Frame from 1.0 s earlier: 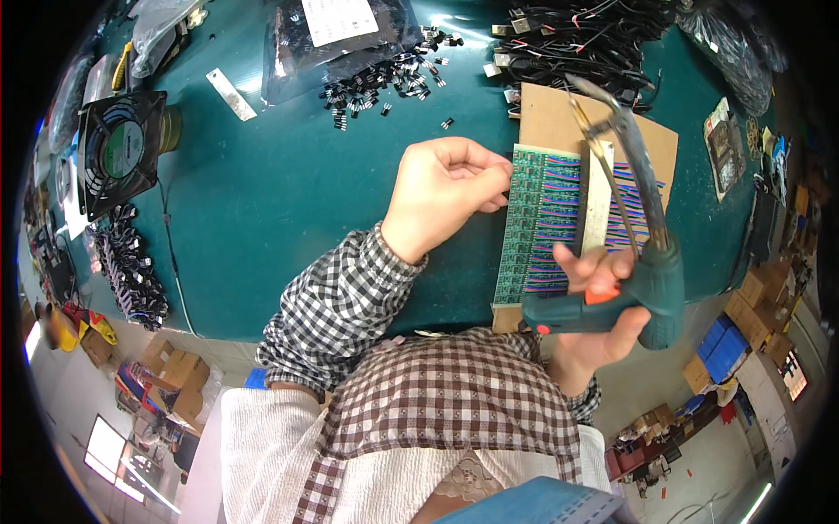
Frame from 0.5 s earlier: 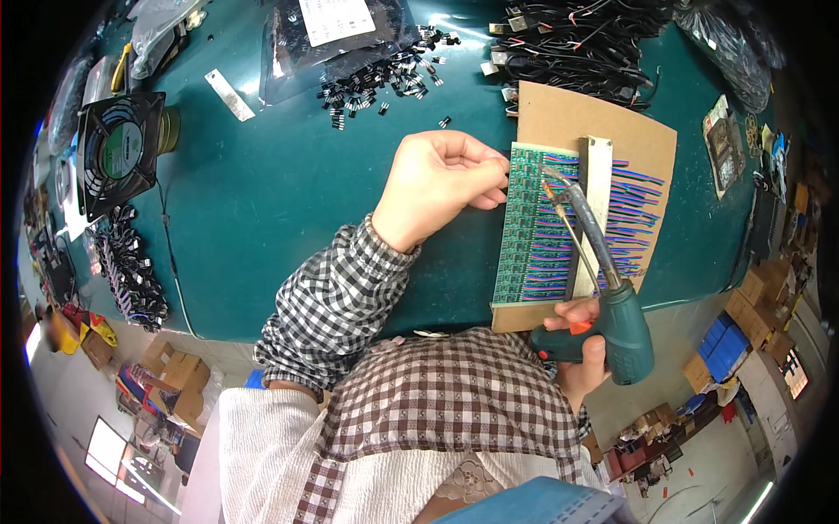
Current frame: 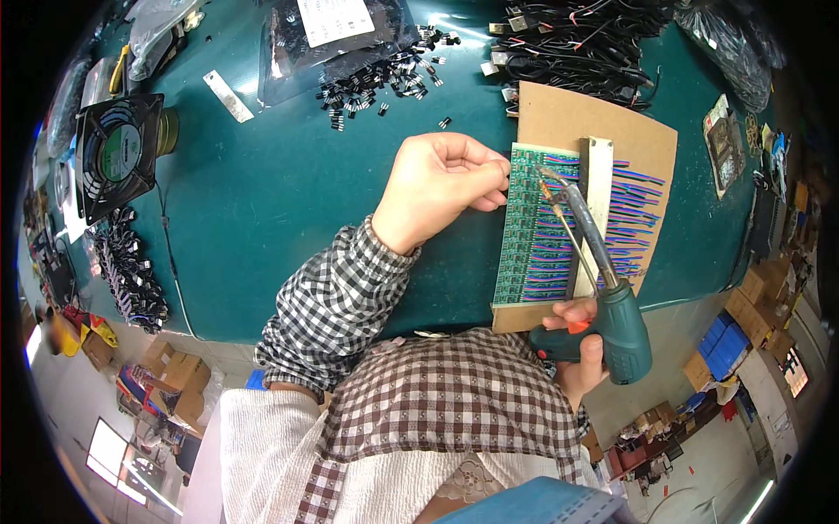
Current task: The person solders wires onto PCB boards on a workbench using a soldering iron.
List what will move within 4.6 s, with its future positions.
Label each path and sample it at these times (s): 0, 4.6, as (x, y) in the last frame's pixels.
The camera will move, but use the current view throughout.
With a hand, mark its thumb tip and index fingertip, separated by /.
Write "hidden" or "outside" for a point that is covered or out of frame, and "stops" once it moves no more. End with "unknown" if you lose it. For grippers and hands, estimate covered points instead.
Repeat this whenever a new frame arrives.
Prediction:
teal soldering gun: (613, 304) (596, 299)
right hand: (596, 339)/(581, 302) (569, 332)/(564, 314)

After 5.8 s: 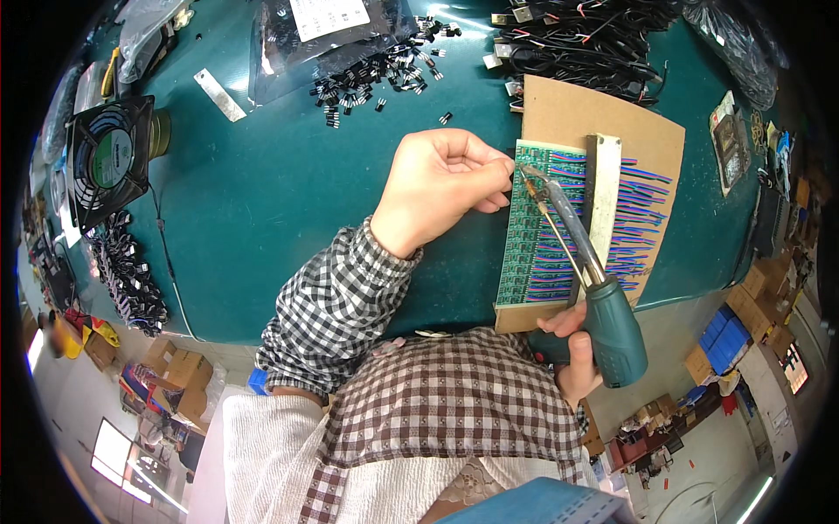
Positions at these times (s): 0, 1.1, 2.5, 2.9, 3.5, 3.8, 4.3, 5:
teal soldering gun: (604, 299) (609, 305) (612, 302) (611, 303) (641, 309) (641, 314) (627, 313) (601, 305)
left hand: (508, 165)/(506, 167) (509, 165)/(506, 169) (508, 170)/(505, 172) (506, 170)/(504, 172) (441, 136)/(433, 114) (438, 130)/(426, 119) (439, 137)/(425, 133) (500, 167)/(499, 166)
right hand: (582, 336)/(572, 318) (584, 339)/(576, 319) (587, 338)/(576, 317) (590, 338)/(578, 308) (622, 350)/(612, 306) (622, 353)/(611, 312) (608, 350)/(599, 310) (579, 344)/(566, 321)

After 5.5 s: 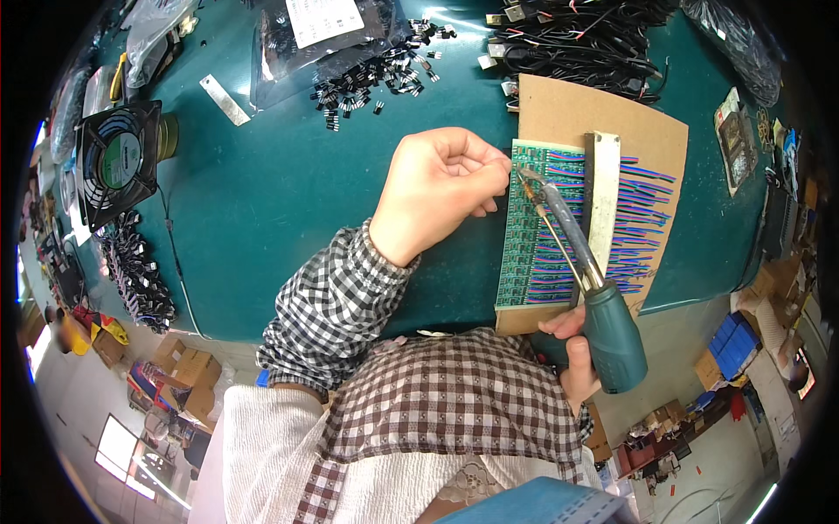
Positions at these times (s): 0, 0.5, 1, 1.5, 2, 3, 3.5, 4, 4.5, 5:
teal soldering gun: (602, 301) (600, 300) (611, 307) (644, 311) (651, 317) (648, 305) (653, 309) (638, 298) (652, 291) (632, 312)
small black pin connector: hidden hidden hidden (439, 141) (427, 138) (407, 134) (477, 178) (560, 291) (535, 229) (510, 177)
right hand: (574, 340)/(566, 324) (574, 337)/(568, 319) (588, 344)/(578, 321) (624, 349)/(616, 309) (631, 358)/(620, 310) (630, 350)/(619, 303) (631, 352)/(622, 300) (557, 300)/(586, 290) (572, 307)/(600, 278) (600, 350)/(608, 309)

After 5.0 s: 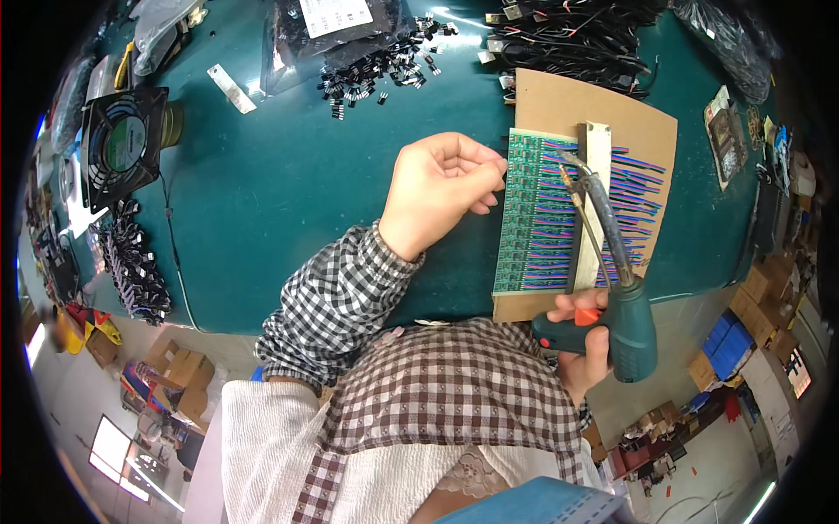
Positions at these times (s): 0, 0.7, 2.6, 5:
teal soldering gun: (627, 296) (598, 307) stops
right hand: (597, 334)/(603, 294) (573, 337)/(571, 304) (567, 325)/(565, 311) (566, 329)/(561, 315)

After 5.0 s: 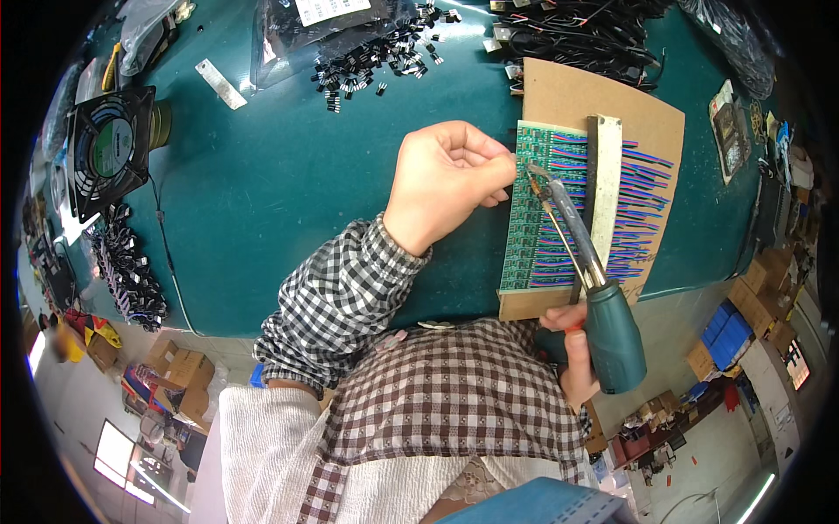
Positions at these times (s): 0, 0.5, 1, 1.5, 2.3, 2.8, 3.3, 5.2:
teal soldering gun: (604, 300) (602, 296) (606, 302) (619, 305) (651, 302) (646, 305) (644, 284) (623, 305)
small black pin connector: hidden hidden hidden hidden hidden hidden (548, 252) (512, 169)
right hand: (574, 328)/(568, 313) (570, 329)/(566, 317) (572, 332)/(568, 320) (589, 335)/(580, 322) (630, 339)/(618, 305) (623, 341)/(616, 305) (560, 307)/(599, 276) (593, 336)/(597, 294)

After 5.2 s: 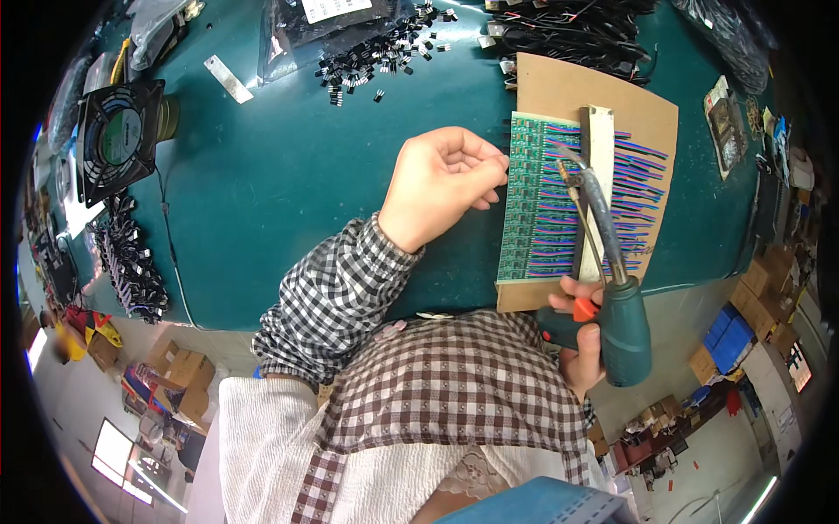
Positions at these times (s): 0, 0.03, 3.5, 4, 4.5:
teal soldering gun: (621, 293) (619, 293) (595, 291) (593, 293) (598, 298)
right hand: (592, 324)/(596, 284) (590, 324)/(593, 285) (566, 321)/(560, 311) (564, 324)/(557, 316) (569, 329)/(560, 317)

